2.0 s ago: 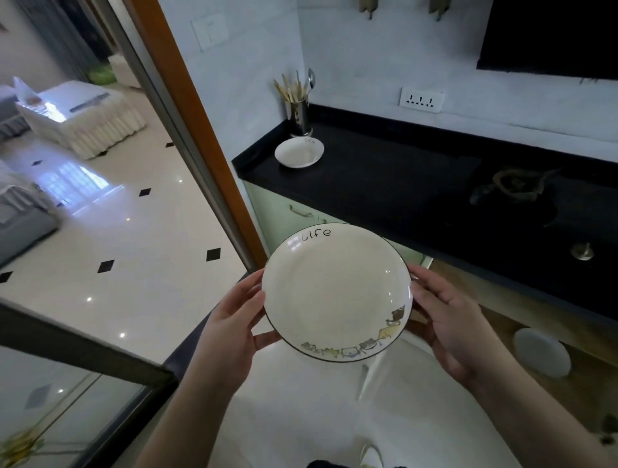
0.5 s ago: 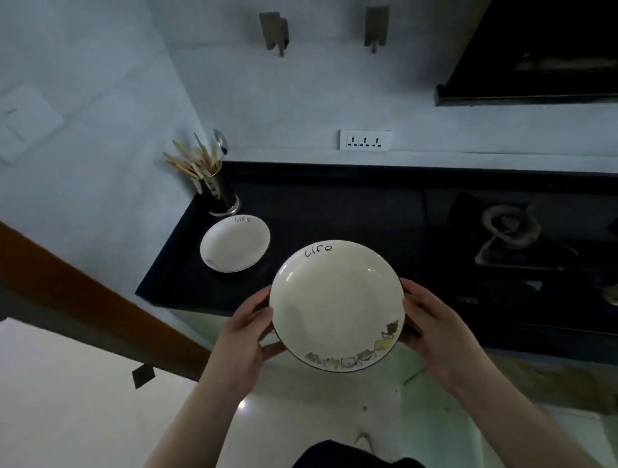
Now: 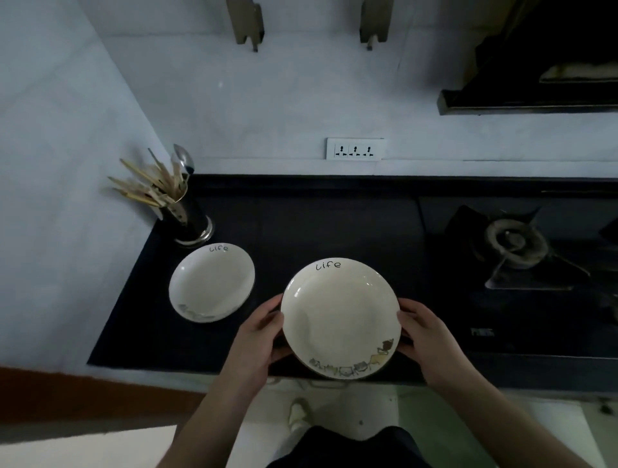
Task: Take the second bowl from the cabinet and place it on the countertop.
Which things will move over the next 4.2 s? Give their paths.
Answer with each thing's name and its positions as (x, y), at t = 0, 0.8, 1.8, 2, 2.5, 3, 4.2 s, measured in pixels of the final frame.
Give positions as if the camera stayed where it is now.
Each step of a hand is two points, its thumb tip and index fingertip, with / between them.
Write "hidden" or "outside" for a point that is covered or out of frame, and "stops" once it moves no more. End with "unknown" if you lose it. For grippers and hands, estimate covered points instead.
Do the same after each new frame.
white "Life" bowl with cat print: (341, 318) (349, 286) (360, 284) (362, 285) (363, 286) (366, 281) (366, 281)
left hand: (282, 312)/(285, 295) (306, 272)/(308, 264) (319, 271)/(316, 264) (322, 270)/(320, 263) (322, 273)/(319, 265) (319, 271)/(317, 262) (259, 346)/(261, 296)
right hand: (397, 312)/(391, 301) (389, 281)/(391, 279) (403, 283)/(400, 275) (407, 286)/(405, 277) (405, 287)/(405, 277) (413, 282)/(410, 277) (304, 348)/(330, 308)

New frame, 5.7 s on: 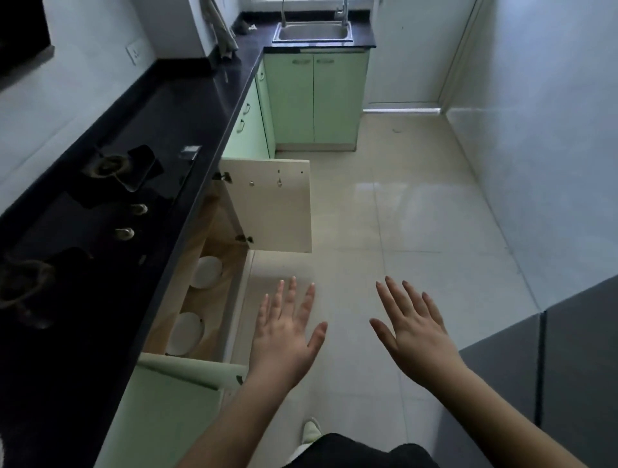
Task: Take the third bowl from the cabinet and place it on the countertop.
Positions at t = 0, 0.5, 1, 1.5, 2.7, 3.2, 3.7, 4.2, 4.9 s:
left hand: (324, 319)/(308, 279) (348, 274)/(335, 240) (368, 211)/(345, 190) (299, 236)/(264, 232) (250, 210)/(221, 225) (234, 247)/(208, 260) (214, 287)/(196, 298) (219, 311)/(206, 323) (208, 341)/(194, 344)
right hand: (376, 318)/(384, 278) (392, 269)/(400, 238) (414, 206)/(407, 186) (342, 196)/(324, 181) (250, 177)/(229, 182) (234, 222)/(212, 224) (216, 260)/(198, 262) (214, 303)/(198, 304) (204, 325)/(192, 325)

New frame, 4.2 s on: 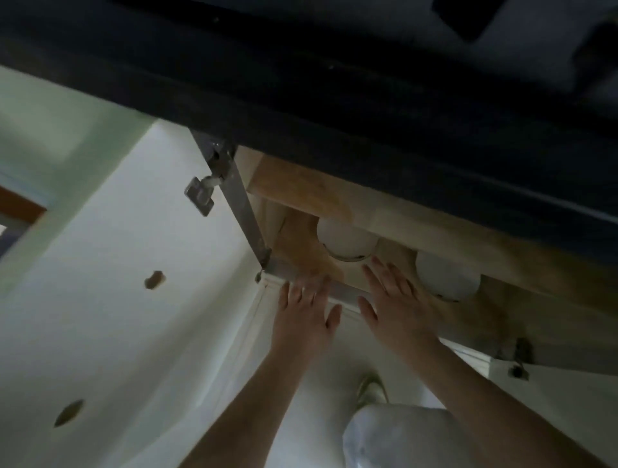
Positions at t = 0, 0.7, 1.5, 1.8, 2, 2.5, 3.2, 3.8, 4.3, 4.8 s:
white "Life" bowl with cat print: (347, 236) (347, 236) (347, 236) (344, 254) (345, 254) (343, 261) (328, 288) (301, 426) hidden hidden
left hand: (339, 304)/(326, 273) (322, 266)/(323, 245) (328, 274)/(330, 265) (319, 257)/(319, 243) (312, 240)/(304, 238) (304, 239)/(319, 250) (288, 275)/(299, 277) (202, 390)/(239, 389) unknown
right hand: (359, 295)/(366, 261) (348, 261)/(353, 243) (351, 280)/(354, 271) (370, 259)/(373, 251) (375, 248)/(376, 244) (380, 240)/(365, 247) (372, 265)/(355, 272) (398, 376)/(367, 384) unknown

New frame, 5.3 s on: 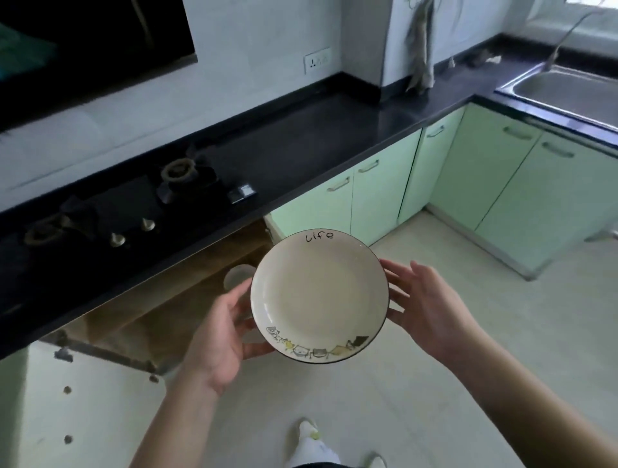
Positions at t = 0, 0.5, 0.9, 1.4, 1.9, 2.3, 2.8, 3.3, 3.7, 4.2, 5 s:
white "Life" bowl with cat print: (320, 296) (328, 247) (366, 215) (416, 165) (350, 149) (329, 140) (309, 135) (289, 146) (279, 150) (277, 149) (274, 150)
left hand: (243, 287)/(262, 274) (257, 233)/(276, 224) (301, 201)/(320, 198) (360, 159)/(374, 154) (299, 150)/(313, 147) (282, 142)/(294, 138) (268, 139)/(279, 141) (254, 147)/(263, 147) (246, 149)/(253, 154) (246, 147)/(252, 148) (247, 155)/(252, 157)
right hand: (408, 266)/(374, 263) (410, 222)/(383, 221) (439, 196)/(415, 194) (471, 141)/(450, 147) (388, 118)/(374, 131) (359, 113)/(348, 127) (328, 111)/(325, 119) (308, 126)/(303, 137) (298, 129)/(294, 140) (296, 131)/(294, 142) (296, 134)/(296, 143)

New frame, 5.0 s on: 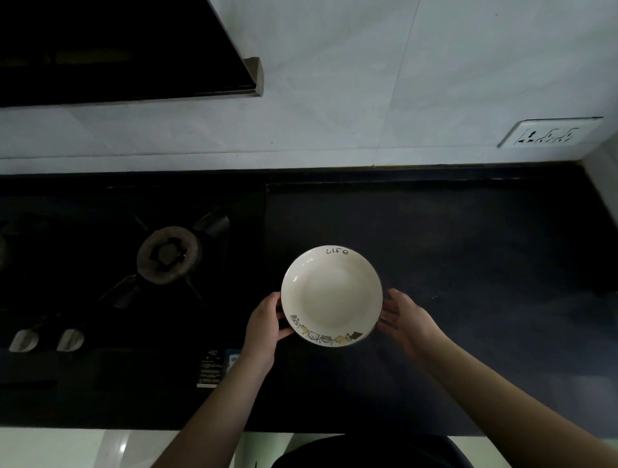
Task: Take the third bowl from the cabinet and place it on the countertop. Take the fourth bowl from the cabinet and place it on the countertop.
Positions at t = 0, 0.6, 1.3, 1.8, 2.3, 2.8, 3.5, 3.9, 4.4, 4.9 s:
white "Life" bowl with cat print: (331, 295) (323, 237) (321, 226) stops
left hand: (276, 293)/(286, 291) (267, 238)/(278, 240) (261, 239)/(270, 232) (307, 352)/(302, 319) outside/(397, 442) outside unknown
right hand: (388, 293)/(383, 293) (385, 232)/(376, 238) (377, 247)/(370, 252) (396, 348)/(399, 316) outside/(509, 452) outside unknown

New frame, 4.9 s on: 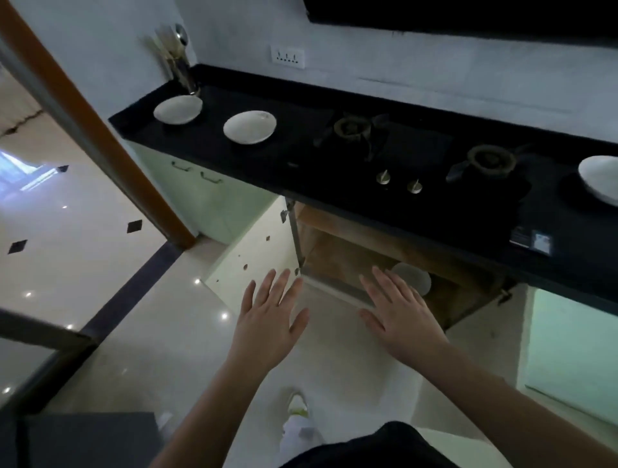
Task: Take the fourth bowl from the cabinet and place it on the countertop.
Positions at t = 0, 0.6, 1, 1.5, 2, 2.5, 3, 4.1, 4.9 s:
white "Life" bowl with cat print: (412, 278) (412, 278) (412, 278) (412, 278) (412, 278) (412, 278) (402, 287) (391, 294) (338, 309)
left hand: (307, 307)/(298, 279) (350, 263)/(354, 242) (380, 275)/(380, 262) (384, 295)/(383, 283) (390, 302)/(394, 290) (391, 298)/(397, 287) (389, 290)/(388, 289) (368, 272)/(377, 282) (311, 288)/(318, 293)
right hand: (359, 308)/(363, 273) (388, 284)/(406, 266) (398, 282)/(407, 267) (399, 304)/(405, 292) (402, 298)/(406, 288) (400, 303)/(404, 294) (410, 301)/(411, 297) (414, 295)/(407, 296) (365, 313)/(362, 313)

